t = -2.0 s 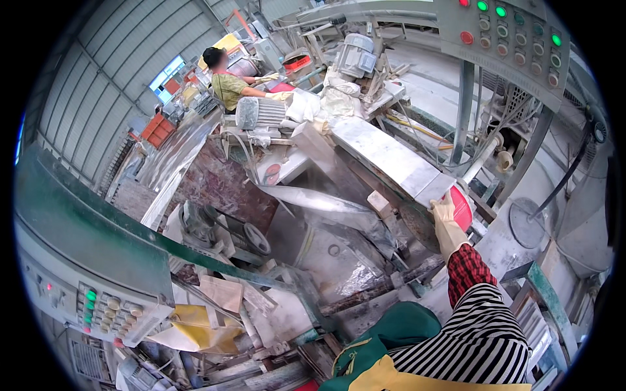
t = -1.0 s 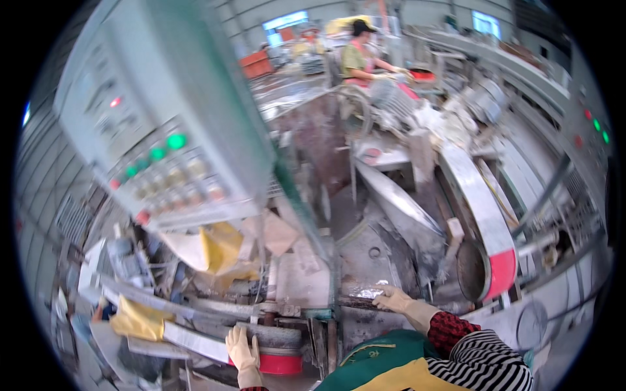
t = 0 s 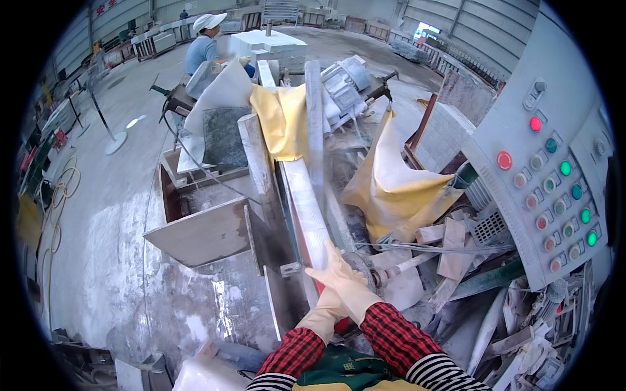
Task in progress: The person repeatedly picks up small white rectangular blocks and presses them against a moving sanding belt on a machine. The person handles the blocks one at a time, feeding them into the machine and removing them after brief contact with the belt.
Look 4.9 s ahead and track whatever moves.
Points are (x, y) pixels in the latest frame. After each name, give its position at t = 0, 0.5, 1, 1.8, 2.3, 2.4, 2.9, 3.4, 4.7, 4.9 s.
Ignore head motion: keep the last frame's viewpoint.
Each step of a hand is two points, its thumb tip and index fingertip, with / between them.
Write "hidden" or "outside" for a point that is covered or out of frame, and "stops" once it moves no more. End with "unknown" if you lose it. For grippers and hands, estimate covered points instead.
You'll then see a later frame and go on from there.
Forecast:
small white rectangular block: (318, 252) (341, 252) (459, 366) outside outside outside outside stops
left hand: (351, 269)/(343, 246) (366, 299)/(364, 288) (363, 303)/(366, 293) (340, 275)/(343, 262) (333, 274)/(336, 260) (334, 276)/(336, 261) (348, 283)/(351, 268) (346, 289)/(347, 275) (345, 303)/(349, 279) (346, 305)/(349, 280)
right hand: (318, 270)/(332, 237) (343, 278)/(353, 240) (440, 365)/(444, 361) outside outside outside outside outside/(403, 390) outside outside

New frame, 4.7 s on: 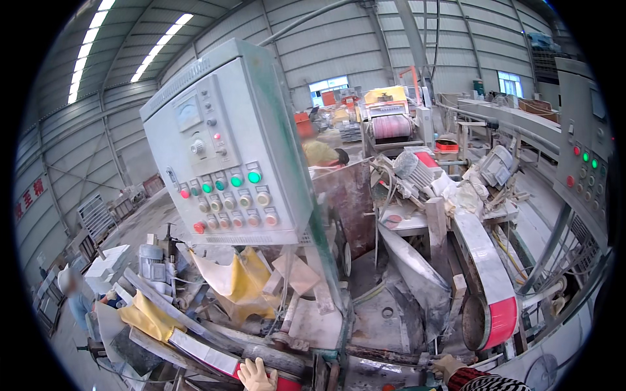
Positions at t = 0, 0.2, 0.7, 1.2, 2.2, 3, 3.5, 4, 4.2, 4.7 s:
left hand: (274, 371)/(257, 359) (275, 372)/(258, 360) (280, 373)/(262, 361) (284, 376)/(265, 362) (293, 380)/(276, 366) (299, 383)/(284, 369) (303, 385)/(290, 372) (308, 386)/(294, 374) (301, 377)/(284, 366) (264, 367)/(245, 363)
right hand: (431, 364)/(430, 360) (423, 360)/(422, 360) (423, 369)/(424, 369) (423, 369)/(423, 368) (422, 371)/(422, 370) stops

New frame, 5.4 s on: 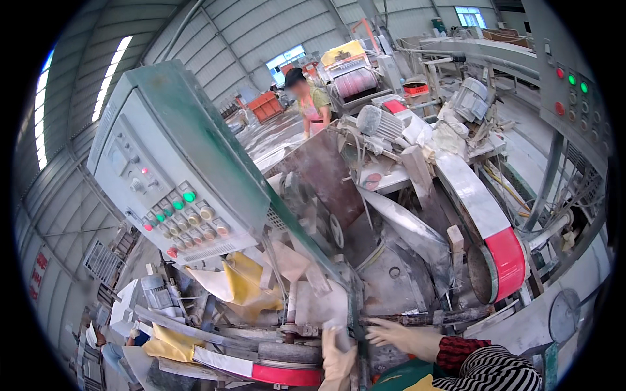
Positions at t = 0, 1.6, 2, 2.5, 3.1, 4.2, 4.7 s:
small white rectangular block: (337, 335) (505, 233) (490, 220) stops
small white rectangular block: (235, 367) hidden hidden (310, 368) (351, 329) (374, 311) (385, 317)
left hand: (353, 347)/(334, 330) (266, 366)/(252, 363) (266, 364)/(247, 365) (275, 370)/(257, 372) (367, 348)/(340, 330) (372, 323)/(366, 307) (379, 326)/(374, 310)
right hand: (378, 333)/(374, 323) (497, 244)/(500, 240) (464, 324)/(463, 322) (421, 325)/(419, 320) (355, 336)/(353, 329) (388, 326)/(384, 307) (393, 308)/(394, 287)

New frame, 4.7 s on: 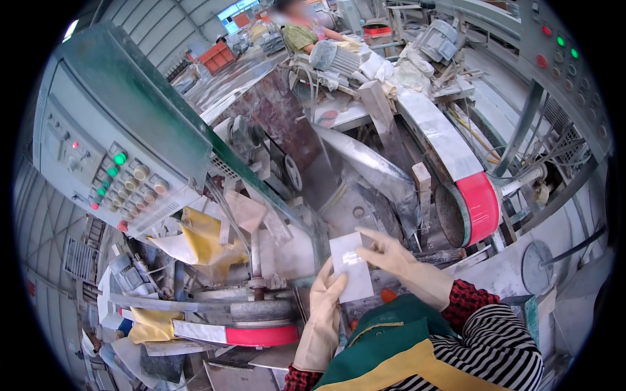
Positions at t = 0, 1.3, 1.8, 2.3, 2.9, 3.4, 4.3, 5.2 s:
small white rectangular block: (351, 267) (476, 177) (474, 176) (467, 163) stops
small white rectangular block: (212, 333) hidden hidden hidden hidden hidden (439, 206) (475, 189)
left hand: (346, 276)/(339, 257) (247, 328)/(223, 330) (250, 334)/(244, 334) (234, 325)/(218, 329) (240, 322)/(224, 330) (264, 332)/(237, 330) (276, 305)/(259, 292) (260, 325)/(241, 322)
right hand: (360, 254)/(359, 230) (461, 191)/(472, 184) (470, 190)/(478, 183) (459, 204)/(464, 198) (446, 253)/(446, 252) (381, 266)/(378, 263) (429, 217)/(442, 200) (463, 194)/(478, 190)

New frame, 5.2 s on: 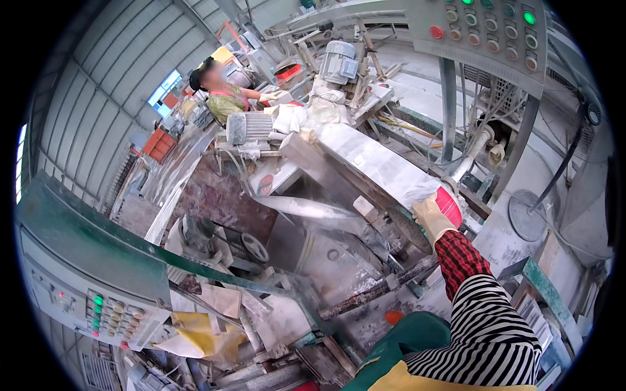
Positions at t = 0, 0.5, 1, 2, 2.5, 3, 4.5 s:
small white rectangular block: (422, 195) (418, 197) (397, 192) stops
left hand: outside (285, 390)/outside (268, 383)/(252, 388) (285, 382)/(261, 388) (289, 382)/(264, 387) (295, 381)/(268, 386) (307, 381)/(280, 382)
right hand: (414, 203)/(429, 190) (428, 195)/(433, 186) (396, 270)/(397, 266) (393, 293)/(391, 292) (399, 295)/(399, 293) (399, 296)/(398, 293) (395, 299)/(395, 295)

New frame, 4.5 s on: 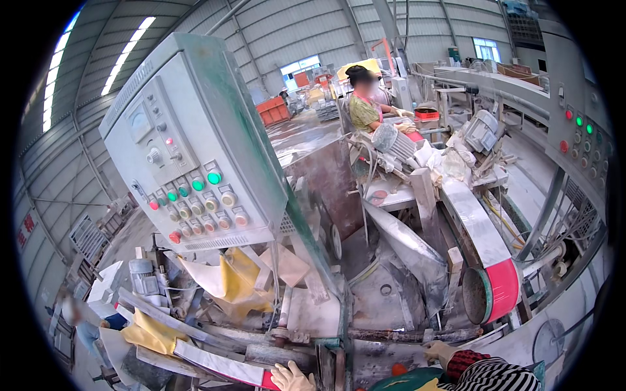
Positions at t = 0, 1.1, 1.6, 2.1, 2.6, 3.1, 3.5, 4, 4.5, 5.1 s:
small white rectangular block: (248, 374) (309, 357) (430, 293) (499, 264) (498, 265) (495, 258) stops
small white rectangular block: hidden (222, 366) hidden hidden hidden hidden hidden hidden (357, 338) (510, 266)
left hand: (311, 375)/(288, 362) (328, 366)/(314, 350) (324, 354)/(310, 335) (274, 376)/(252, 364) (279, 377)/(254, 365) (254, 363)/(228, 362) (249, 361)/(230, 363) (287, 379)/(258, 370) (370, 362)/(352, 336) (272, 374)/(251, 362)
right hand: (420, 351)/(420, 349) (375, 345)/(372, 342) (418, 306)/(430, 287) (488, 271)/(506, 266) (495, 271)/(505, 268) (460, 292)/(463, 284) (457, 328)/(458, 325) (405, 338)/(403, 335) (355, 349)/(353, 332) (493, 282)/(507, 275)

